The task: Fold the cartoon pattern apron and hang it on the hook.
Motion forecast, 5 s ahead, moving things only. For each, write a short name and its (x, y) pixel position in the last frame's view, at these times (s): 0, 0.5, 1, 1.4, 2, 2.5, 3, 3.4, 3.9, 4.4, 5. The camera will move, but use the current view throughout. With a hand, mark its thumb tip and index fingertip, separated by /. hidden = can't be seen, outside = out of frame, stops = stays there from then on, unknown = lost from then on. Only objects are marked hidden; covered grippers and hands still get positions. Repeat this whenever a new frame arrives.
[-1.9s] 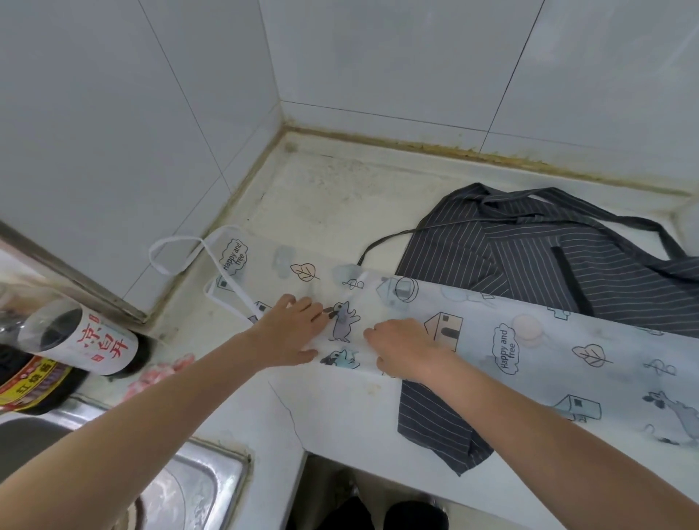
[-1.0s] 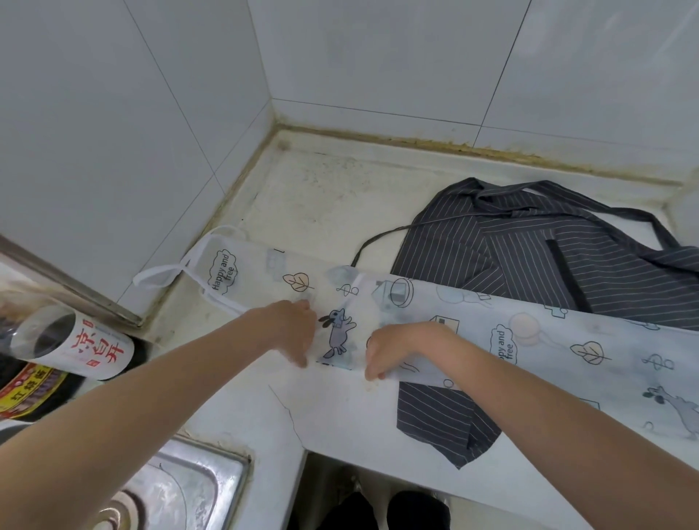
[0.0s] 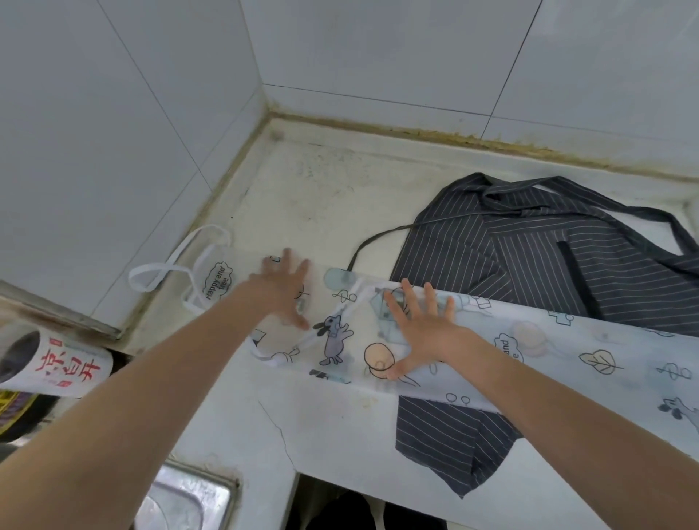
white cartoon pattern apron: (470, 328) (439, 333) (436, 267) (458, 286) (487, 305) (530, 342) (544, 351) (560, 352) (550, 366) (532, 353) (540, 355)
left hand: (307, 326)/(305, 255) (303, 255)/(301, 267) (404, 264)/(413, 230) (403, 316)/(419, 279) (524, 457)/(548, 412) (563, 514)/(615, 510) outside/(618, 515) outside/(590, 507) (532, 511)/outside (515, 484)/(536, 527) outside/(580, 460)
right hand: (386, 376)/(388, 288) (452, 289)/(442, 285) (446, 216)/(457, 193) (519, 324)/(541, 286) (627, 400)/(621, 357) (650, 453)/(640, 412) (697, 492)/(630, 449) outside/(625, 485) (605, 443)/(668, 467) (582, 421)/(642, 453) (602, 496)/(575, 440)

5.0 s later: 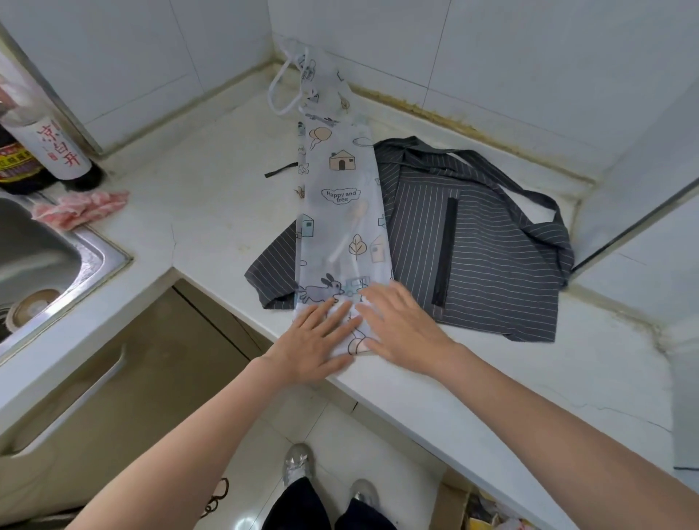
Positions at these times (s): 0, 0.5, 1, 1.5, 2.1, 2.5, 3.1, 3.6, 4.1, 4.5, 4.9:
white cartoon pattern apron: (343, 213) (339, 209) (336, 207) (334, 204) (327, 184) (327, 184) (327, 190) (319, 174) (315, 170) (316, 172) (316, 176)
left hand: (356, 357)/(362, 314) (305, 328)/(306, 302) (283, 282)/(280, 291) (323, 297)/(333, 268) (286, 256)/(297, 258) (284, 254)/(279, 242) (296, 254)/(314, 231) (277, 246)/(298, 234) (286, 234)/(281, 225) (319, 224)/(325, 201) (301, 204)/(298, 198)
right hand: (364, 337)/(361, 295) (381, 305)/(377, 308) (376, 283)/(389, 297) (368, 283)/(370, 254) (373, 275)/(364, 264) (371, 237)/(374, 258) (391, 282)/(362, 234) (358, 245)/(351, 236) (359, 209)/(362, 220) (365, 232)/(363, 208) (377, 219)/(345, 209)

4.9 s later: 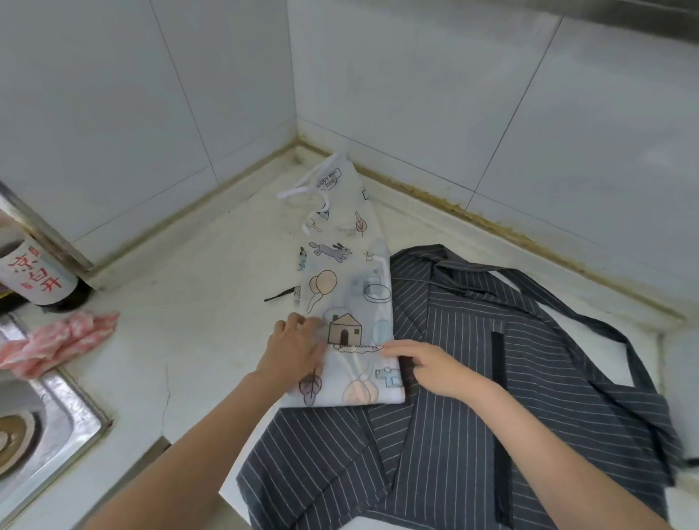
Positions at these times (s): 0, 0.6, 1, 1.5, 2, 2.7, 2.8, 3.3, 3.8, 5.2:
white cartoon pattern apron: (346, 301) (342, 304) (332, 304) (335, 303) (334, 287) (331, 298) (327, 304) (323, 309) (321, 299) (324, 273)
left hand: (328, 339)/(322, 320) (307, 303)/(294, 306) (294, 300)/(284, 272) (300, 323)/(319, 270) (297, 253)/(298, 228) (289, 257)/(297, 230) (294, 249)/(293, 229) (277, 324)/(290, 339) (273, 329)/(273, 350) (268, 256)/(286, 283)
right hand: (424, 366)/(382, 345) (374, 308)/(382, 312) (368, 278)/(366, 249) (340, 269)/(353, 241) (316, 243)/(310, 222) (312, 241)/(313, 239) (318, 279)/(317, 276) (370, 394)/(331, 350) (358, 304)/(366, 319) (354, 281)/(358, 291)

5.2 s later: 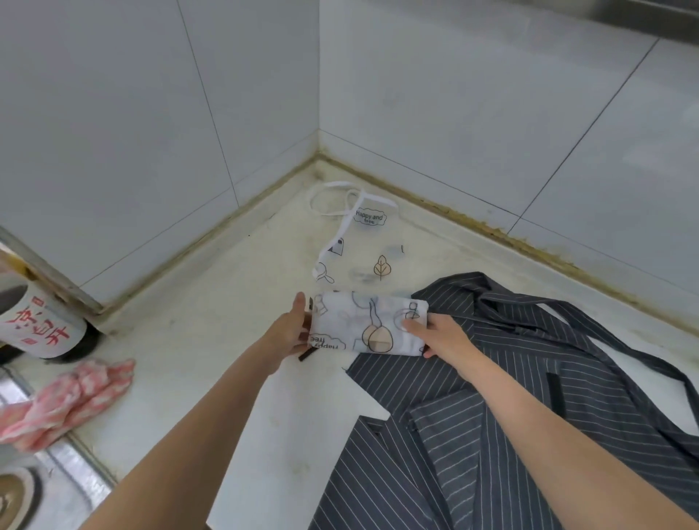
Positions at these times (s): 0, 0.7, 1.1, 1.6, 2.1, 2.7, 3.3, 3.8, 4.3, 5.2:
white cartoon pattern apron: (366, 311) (367, 307) (359, 305) (356, 304) (360, 305) (350, 324) (370, 332) (513, 384) (555, 289) (542, 247)
left hand: (305, 294)/(323, 322) (335, 324)/(346, 288) (330, 336)/(339, 285) (321, 295)/(295, 306) (317, 327)/(344, 283) (341, 313)/(328, 294) (342, 313)/(358, 279) (441, 245)/(425, 253) (420, 281)/(411, 262) (580, 208)/(551, 215)
right hand: (399, 320)/(402, 330) (378, 320)/(386, 290) (386, 345)/(382, 292) (383, 301)/(396, 304) (398, 334)/(382, 284) (375, 310)/(389, 293) (383, 310)/(382, 287) (518, 345)/(503, 319) (581, 279)/(569, 278) (619, 194)/(625, 152)

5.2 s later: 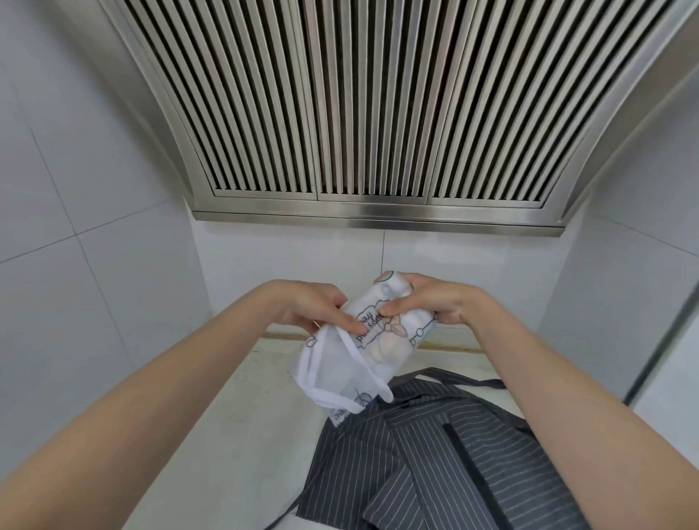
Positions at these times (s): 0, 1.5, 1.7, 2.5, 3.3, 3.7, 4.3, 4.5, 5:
white cartoon pattern apron: (363, 350) (337, 291) (334, 311) (358, 357) (440, 366) (695, 335) outside hidden outside
left hand: (365, 327)/(361, 332) (331, 283)/(339, 285) (346, 305)/(348, 304) (370, 347)/(372, 347) (465, 338)/(456, 322) (663, 309)/(644, 277) outside outside outside
right hand: (378, 315)/(373, 297) (386, 251)/(379, 252) (371, 265)/(371, 240) (378, 313)/(383, 317) (451, 301)/(451, 307) outside outside unknown

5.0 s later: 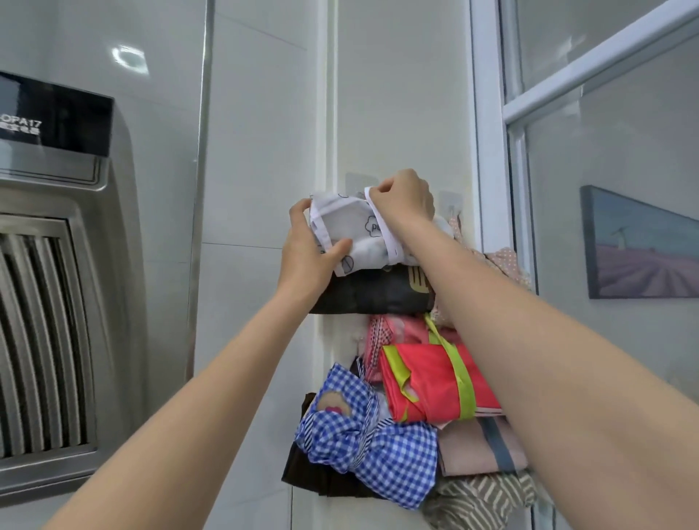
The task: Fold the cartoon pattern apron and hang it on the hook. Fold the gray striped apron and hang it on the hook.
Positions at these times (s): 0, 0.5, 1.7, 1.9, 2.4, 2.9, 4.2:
white cartoon pattern apron: (366, 235) (368, 252) (373, 262) (374, 263) (330, 272) hidden hidden
left hand: (347, 237)/(311, 197) (350, 267)/(320, 211) (354, 270)/(344, 226) (353, 273)/(352, 224) (153, 445)/(185, 368) unknown
right hand: (376, 194)/(377, 209) (390, 227)/(382, 219) (388, 254)/(404, 218) (397, 257)/(418, 225) (195, 347)/(223, 333) unknown

